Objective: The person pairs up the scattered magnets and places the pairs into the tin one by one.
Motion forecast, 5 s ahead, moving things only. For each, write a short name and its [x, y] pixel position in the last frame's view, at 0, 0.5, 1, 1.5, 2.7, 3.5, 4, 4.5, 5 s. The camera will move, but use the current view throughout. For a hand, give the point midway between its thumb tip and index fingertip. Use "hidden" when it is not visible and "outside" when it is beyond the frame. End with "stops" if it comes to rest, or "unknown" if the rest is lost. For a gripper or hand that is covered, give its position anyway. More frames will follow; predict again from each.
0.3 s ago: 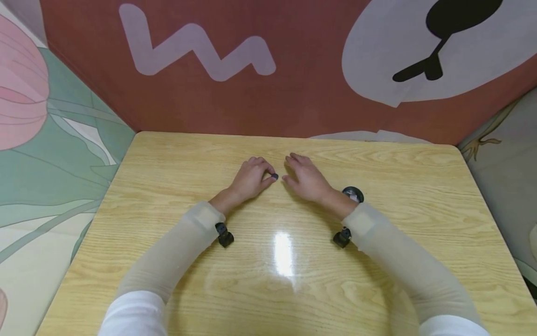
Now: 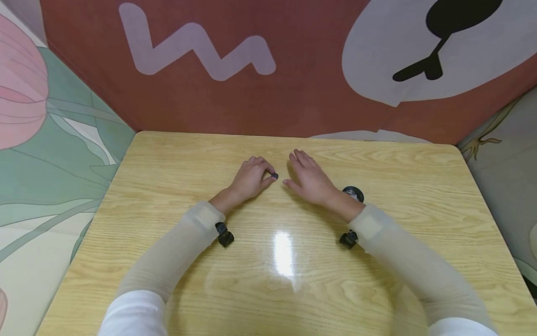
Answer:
pair of small dark magnets: [274, 175] [274, 175] [274, 176] [275, 175] [275, 176] [274, 176] [275, 175] [279, 172] [292, 170]
left hand: [278, 177] [278, 177] [278, 177] [278, 177] [277, 177] [278, 177] [278, 176] [281, 173] [295, 171]
right hand: [290, 167] [304, 170] [321, 171] [339, 174] [357, 189] [357, 190] unknown

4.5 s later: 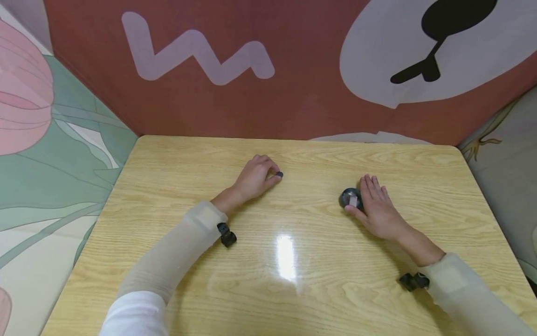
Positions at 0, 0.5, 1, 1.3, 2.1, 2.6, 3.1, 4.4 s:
pair of small dark magnets: [279, 175] [292, 172] [310, 174] [318, 176] [346, 185] [351, 193] stops
left hand: [282, 175] [295, 173] [313, 175] [321, 178] [350, 186] [354, 193] stops

